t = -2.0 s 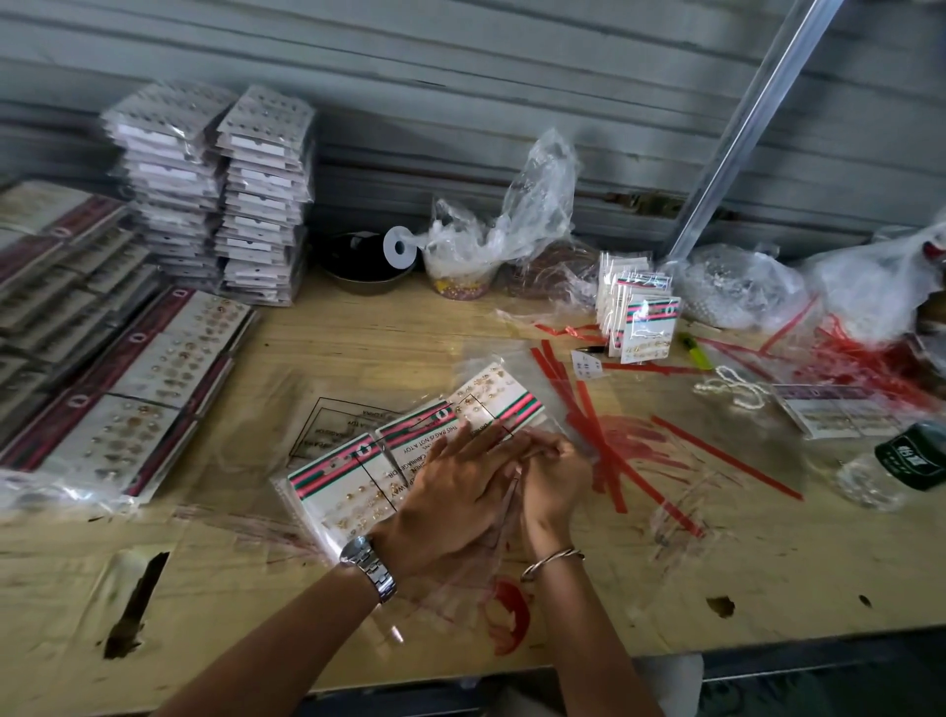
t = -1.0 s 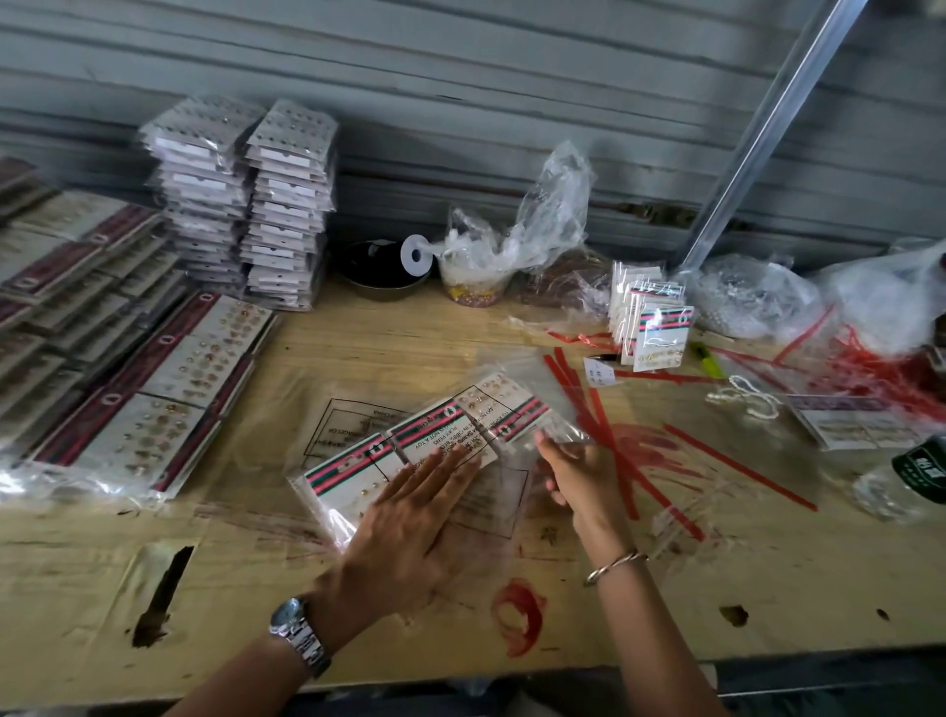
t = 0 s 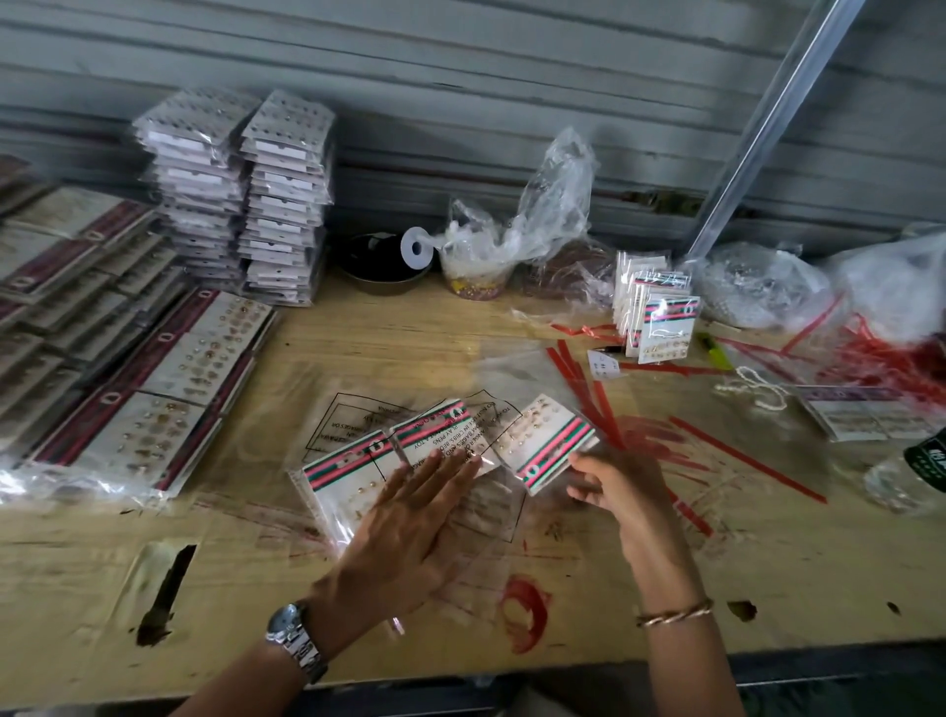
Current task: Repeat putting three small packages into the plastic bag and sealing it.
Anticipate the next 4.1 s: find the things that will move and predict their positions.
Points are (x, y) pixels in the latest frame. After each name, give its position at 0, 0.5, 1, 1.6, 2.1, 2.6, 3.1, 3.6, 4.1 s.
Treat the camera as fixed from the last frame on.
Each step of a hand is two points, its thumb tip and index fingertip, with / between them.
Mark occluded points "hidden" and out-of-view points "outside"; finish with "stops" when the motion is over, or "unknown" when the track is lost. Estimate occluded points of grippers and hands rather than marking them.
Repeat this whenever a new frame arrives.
small striped earring package: (542, 442) (546, 450) (554, 466) (543, 444) (538, 443) (541, 435) (519, 399) (518, 402) (495, 388)
left hand: (456, 517)/(474, 459) (499, 455)/(505, 410) (488, 426)/(498, 391) (499, 441)/(514, 403) (507, 466)/(520, 426) (508, 465)/(519, 422) (512, 464)/(527, 419) (530, 442)/(537, 392) (529, 443)/(540, 399)
right hand: (568, 458)/(571, 458) (580, 487)/(582, 505) (591, 497)/(590, 496) (564, 475)/(561, 476) (552, 475)/(563, 482) (552, 458)/(548, 462) (533, 447)/(520, 453) (537, 438)/(529, 450) (542, 426)/(530, 440)

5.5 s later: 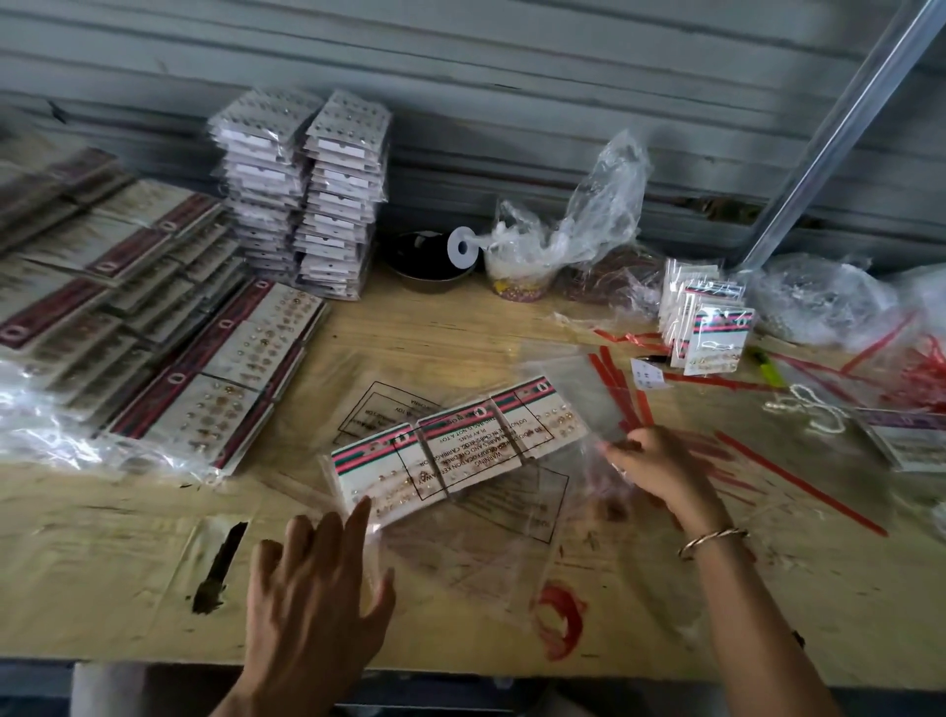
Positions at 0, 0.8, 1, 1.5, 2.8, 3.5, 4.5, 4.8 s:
clear plastic bag with earring cards: (467, 449) (453, 437) (448, 414) (449, 446) (439, 450) stops
small striped earring package: (540, 417) (551, 421) (542, 407) (528, 425) (530, 427) (529, 434) stops
left hand: (384, 579)/(347, 515) (271, 391)/(292, 395) (281, 374)/(293, 364) (318, 471)/(304, 457) (337, 477)/(340, 433) (309, 516)/(298, 540) (308, 510)/(311, 540) (305, 506)/(309, 539)
right hand: (597, 443)/(622, 471) (618, 383)/(609, 376) (617, 385)/(596, 375) (588, 478)/(582, 469) (479, 479)/(471, 421) (308, 530)/(322, 509) (348, 583)/(322, 547) (333, 564)/(314, 537)

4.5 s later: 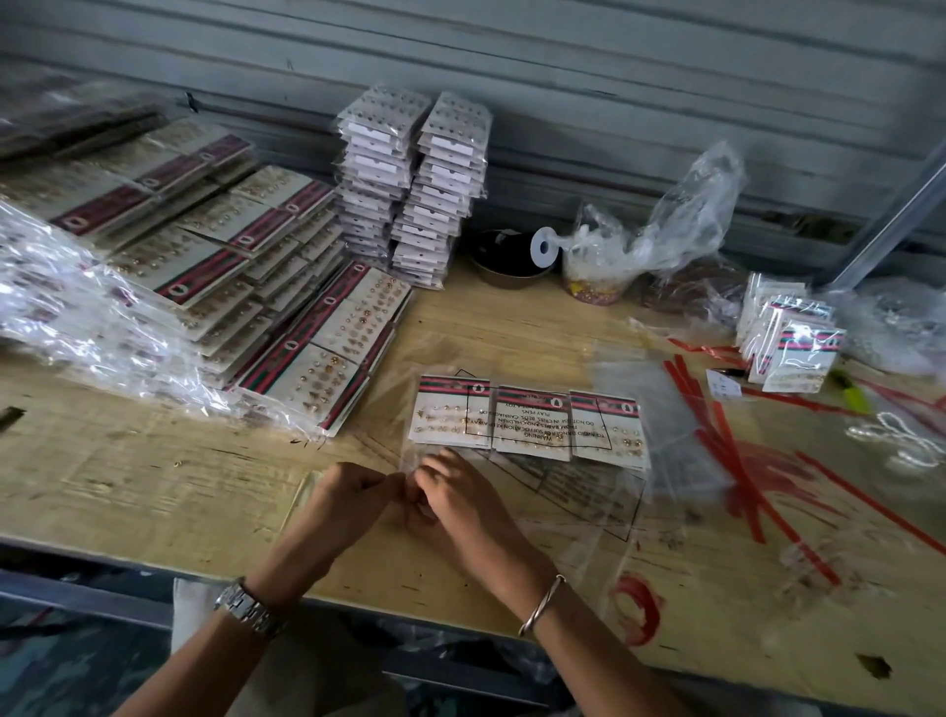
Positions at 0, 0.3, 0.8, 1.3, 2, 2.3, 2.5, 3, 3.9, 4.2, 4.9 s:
thin clear adhesive backing strip: hidden hidden hidden hidden (439, 494) (559, 493) (662, 506) (736, 532) (699, 522) (800, 561) (815, 589)
left hand: (403, 476)/(406, 503) (400, 472)/(403, 503) (400, 467)/(415, 492) (405, 467)/(414, 489) (395, 473)/(405, 497) (396, 474)/(406, 500) (392, 478)/(399, 502) (389, 479)/(395, 498) (386, 481)/(391, 503) (383, 480)/(390, 500) (365, 486)/(383, 473)
right hand: (433, 548)/(416, 511) (421, 529)/(409, 501) (411, 475)/(415, 470) (410, 489)/(412, 487) (455, 501)/(460, 501) (624, 510)/(628, 504) (747, 520)/(749, 515) (820, 541)/(821, 533) (723, 526)/(728, 535) (830, 550)/(823, 550) (918, 563)/(928, 583)

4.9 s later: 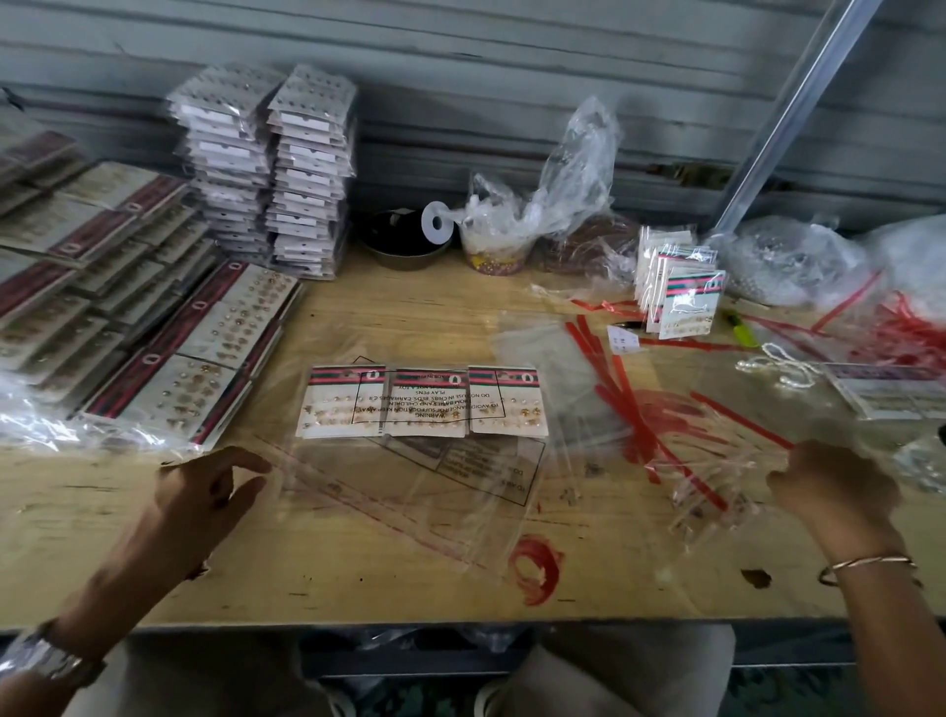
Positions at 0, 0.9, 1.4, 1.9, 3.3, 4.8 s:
clear plastic bag with earring cards: (424, 420) (425, 418) (422, 399) (416, 417) (422, 416) (425, 417)
left hand: (250, 497)/(264, 480) (281, 479)/(290, 460) (266, 420)/(270, 418) (240, 339)/(236, 341) (261, 396)/(267, 409) (285, 426)/(276, 429)
right hand: (787, 477)/(796, 493) (590, 473)/(572, 435) (569, 410)/(562, 405) (569, 341)/(567, 350) (563, 402)/(554, 405) (551, 415)/(550, 441)

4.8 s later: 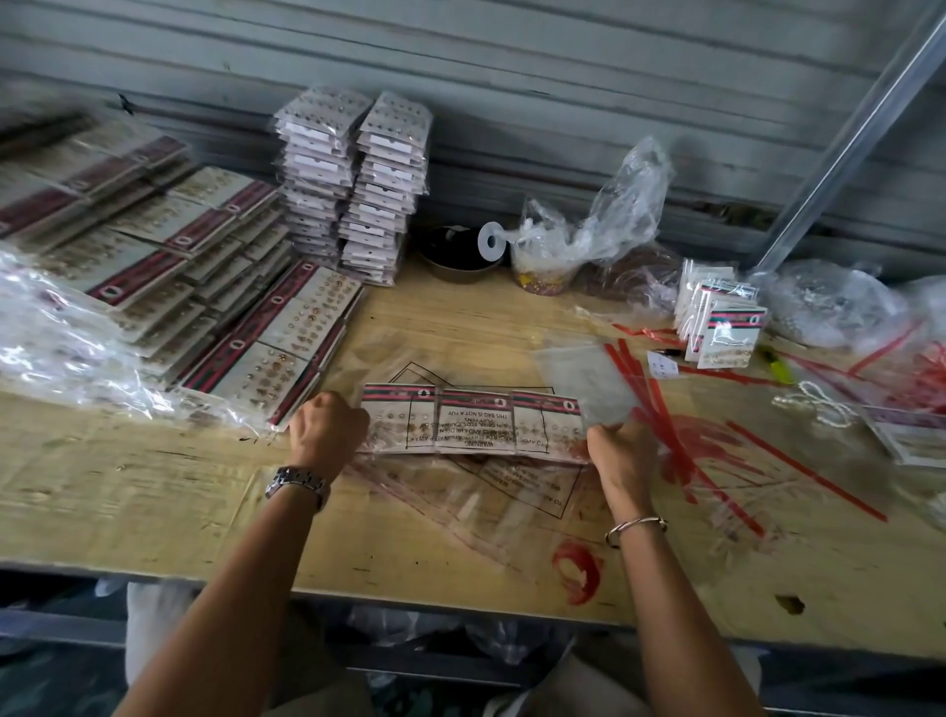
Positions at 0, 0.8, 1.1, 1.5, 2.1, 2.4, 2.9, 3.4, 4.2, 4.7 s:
clear plastic bag with earring cards: (475, 421) (473, 424) (474, 423) (473, 423) (472, 426) (471, 425) (468, 424) (472, 424) (480, 377) (446, 394)
small striped earring package: (548, 426) (547, 427) (547, 427) (546, 429) (546, 430) (545, 429) (543, 423) (546, 423) (577, 365) (531, 371)
left hand: (350, 417)/(339, 419) (347, 418)/(330, 421) (349, 419)/(333, 424) (349, 418)/(331, 421) (354, 408)/(322, 417) (360, 401)/(363, 389) (446, 460)/(441, 404) (439, 462)/(416, 391) (349, 380)/(343, 369) (302, 407)/(309, 426)
right hand: (595, 430)/(595, 453) (587, 421)/(588, 442) (593, 440)/(586, 451) (600, 423)/(625, 433) (605, 433)/(605, 453) (592, 414)/(593, 416) (493, 461)/(493, 412) (523, 467)/(512, 409) (594, 346)/(612, 309) (570, 346)/(551, 350)

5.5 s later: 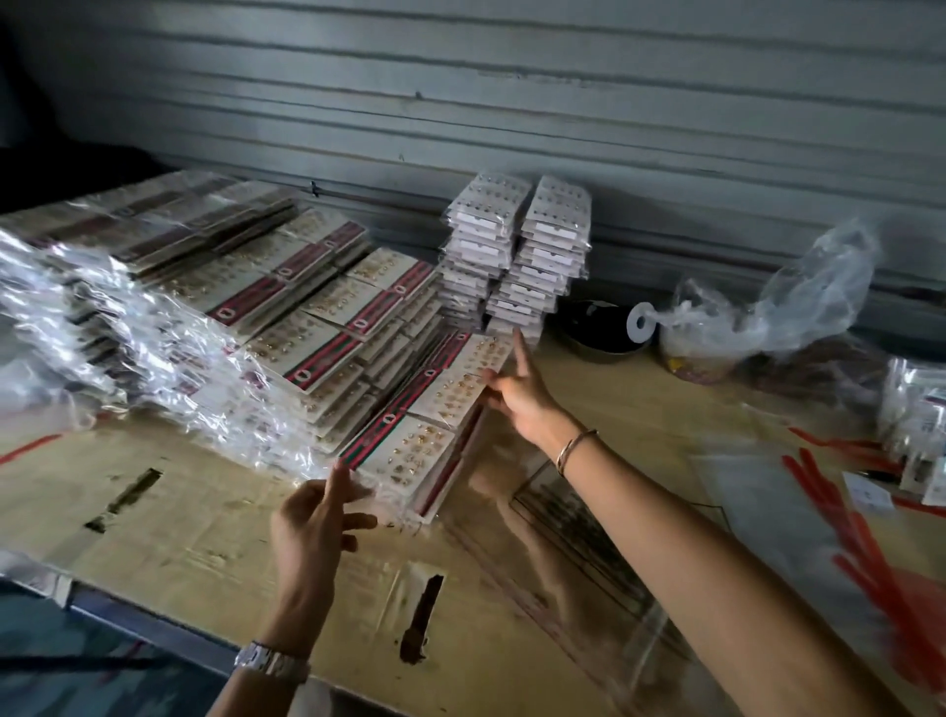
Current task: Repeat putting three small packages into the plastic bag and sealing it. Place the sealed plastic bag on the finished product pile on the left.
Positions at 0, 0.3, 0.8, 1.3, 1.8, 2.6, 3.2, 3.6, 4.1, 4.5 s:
clear plastic bag with warning print: (591, 562) (591, 562) (591, 562) (591, 562) (581, 547) (591, 548) (600, 533) (595, 540) (599, 553) (599, 561)
left hand: (344, 464)/(358, 484) (352, 460)/(366, 481) (354, 460)/(370, 499) (490, 504)/(493, 525) (616, 614)/(616, 545) (627, 548)/(641, 538) (671, 528)/(686, 513) (683, 529)/(696, 508) (684, 554)/(691, 530) (676, 558)/(684, 540)
right hand: (483, 380)/(506, 329) (453, 363)/(467, 347) (468, 371)/(474, 343) (542, 521)/(533, 496) (647, 608)/(649, 541) (717, 542)/(699, 509) (649, 603)/(653, 530) (704, 582)/(683, 540) outside outside

